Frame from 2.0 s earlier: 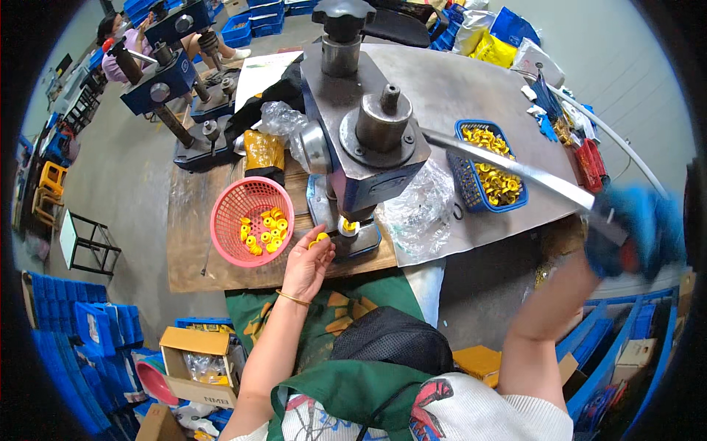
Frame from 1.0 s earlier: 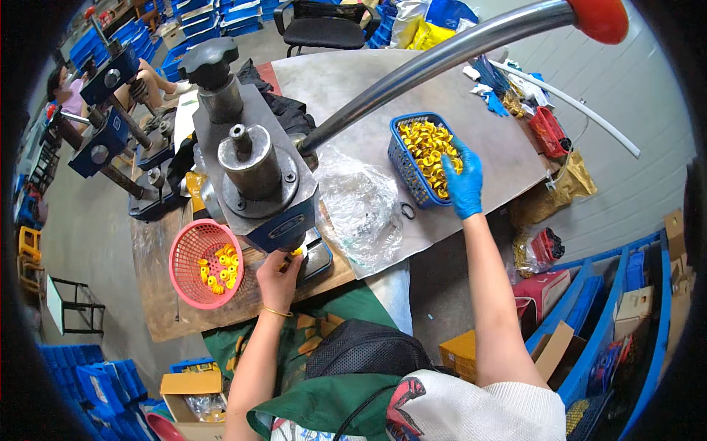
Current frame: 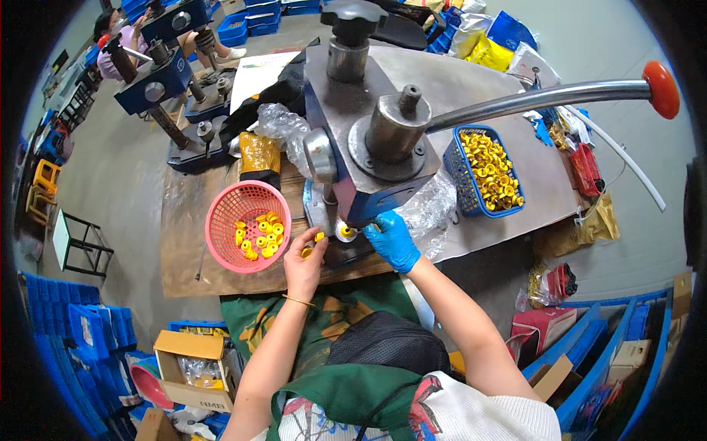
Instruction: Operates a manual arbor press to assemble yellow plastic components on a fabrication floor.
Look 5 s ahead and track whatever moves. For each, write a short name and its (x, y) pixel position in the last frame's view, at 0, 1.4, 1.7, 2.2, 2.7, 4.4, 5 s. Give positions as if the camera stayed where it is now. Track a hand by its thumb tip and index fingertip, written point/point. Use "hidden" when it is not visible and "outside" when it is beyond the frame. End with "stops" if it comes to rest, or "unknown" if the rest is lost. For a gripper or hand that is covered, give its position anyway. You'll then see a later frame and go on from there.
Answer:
yellow plastic wheel half: (346, 232) (346, 232) (352, 231) (365, 229) (352, 230) (345, 229) (488, 167)
yellow plastic wheel half: (319, 236) (320, 235) (321, 233) (345, 232) (345, 233) (345, 233) (488, 169)
yellow plastic wheel half: (306, 251) (303, 252) (303, 249) (302, 251) (301, 252) (322, 238) (345, 231)
left hand: (325, 242)/(319, 232) (321, 239)/(323, 232) (324, 238)/(322, 232) (345, 241)/(336, 230) (312, 244)/(315, 235) (319, 239)/(320, 231) (346, 245)/(346, 234)
right hand: (363, 223)/(365, 220) (425, 185)/(421, 171) (346, 237)/(345, 222) (362, 236)/(368, 221) (349, 237)/(349, 223) (447, 169)/(433, 142) (482, 174)/(494, 161)

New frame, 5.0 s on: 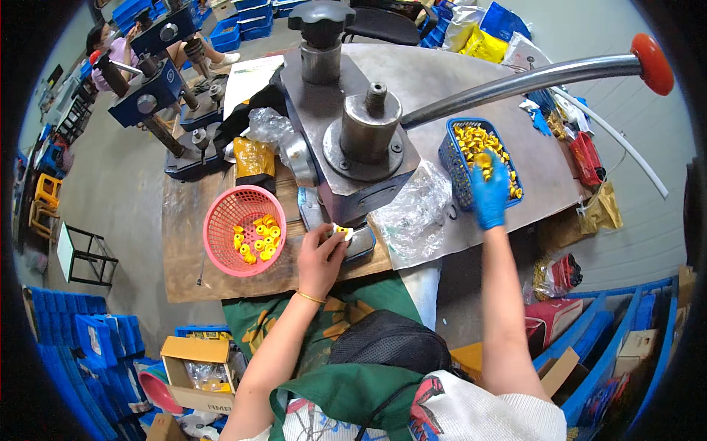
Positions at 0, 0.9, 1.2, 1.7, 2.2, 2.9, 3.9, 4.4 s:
steel press lever with red knob: (541, 77) (541, 77) (541, 77) (541, 77) (541, 77) (541, 77) (473, 230) (538, 75)
yellow plastic wheel half: hidden hidden hidden hidden (279, 245) (293, 260) (321, 247) (323, 241)
left hand: (343, 245)/(342, 234) (238, 226)/(238, 218) (266, 233)/(267, 225) (259, 222)/(261, 213) (281, 250)/(278, 232) (293, 266)/(294, 252) (315, 247)/(319, 243) (319, 241)/(320, 233)
right hand: (477, 167)/(489, 153) (425, 208)/(425, 200) (427, 189)/(425, 176) (417, 189)/(417, 178) (418, 194)/(413, 183) (343, 239)/(343, 223) (510, 301)/(506, 221) (456, 171)/(442, 154)

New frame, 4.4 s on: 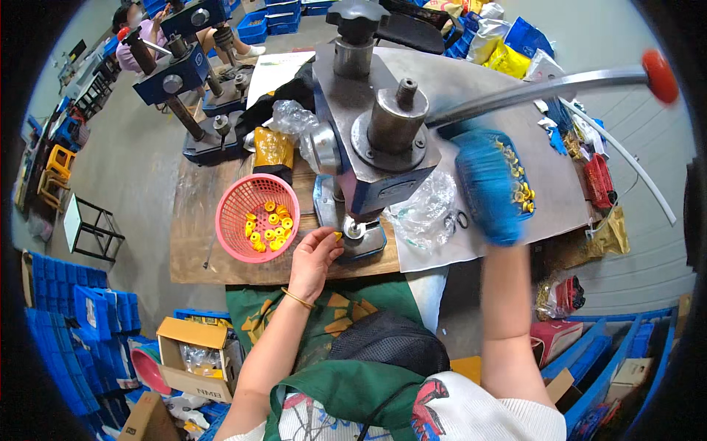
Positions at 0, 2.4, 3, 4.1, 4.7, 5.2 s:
yellow plastic wheel half: (353, 230) (353, 230) (479, 165) hidden hidden hidden
yellow plastic wheel half: (338, 235) (359, 230) (479, 167) hidden hidden hidden
left hand: (333, 235)/(335, 228) (260, 242)/(259, 242) (259, 239)/(260, 231) (359, 235)/(349, 231) (355, 233)/(348, 220) (339, 244)/(333, 228)
right hand: (476, 178)/(464, 160) (472, 163)/(461, 147) (464, 171)/(474, 160) (394, 215)/(397, 202) (401, 210)/(405, 194) (357, 234)/(366, 223)

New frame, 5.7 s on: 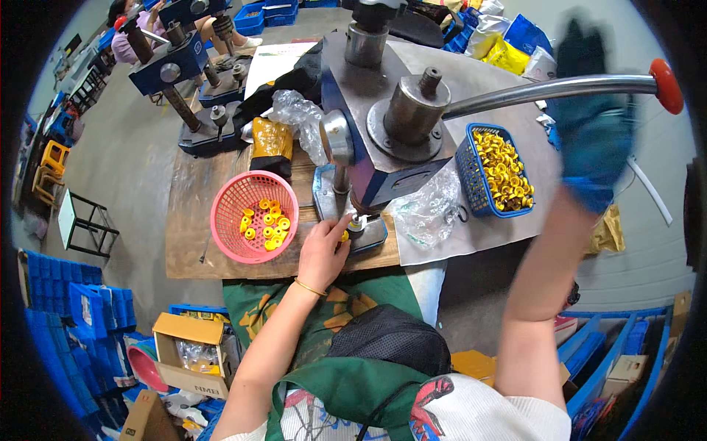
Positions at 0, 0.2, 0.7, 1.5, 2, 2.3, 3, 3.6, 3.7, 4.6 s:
steel press lever with red knob: (569, 86) (550, 170) (560, 156) (571, 88) (571, 88) (571, 88) (539, 189) (471, 56) stops
yellow plastic wheel half: (357, 223) (357, 223) (357, 223) (384, 213) (363, 216) (356, 219) (356, 219) (376, 189) (447, 153) hidden
yellow plastic wheel half: (345, 235) (345, 233) (335, 227) (355, 219) (358, 221) (358, 221) (358, 221) (378, 191) (449, 155) hidden
clear plastic bag: (426, 212) (426, 212) (426, 212) (426, 212) (426, 212) (426, 212) (426, 212) (426, 212) (426, 212) (415, 183)
left hand: (349, 243)/(349, 218) (347, 240)/(347, 218) (342, 233)/(339, 220) (356, 228)/(351, 211) (287, 231)/(281, 212) (284, 231)/(277, 215) (313, 226)/(312, 211) (300, 234)/(301, 221) (302, 234)/(303, 221) (310, 233)/(312, 223)
right hand: (612, 109)/(589, 56) (668, 238)/(648, 144) (548, 190)/(541, 153) (382, 220)/(385, 202) (359, 224)/(358, 208) (473, 134)/(467, 110) (540, 262)/(550, 182) (384, 196)/(391, 177) (446, 161)/(459, 146) (440, 196)/(457, 172)

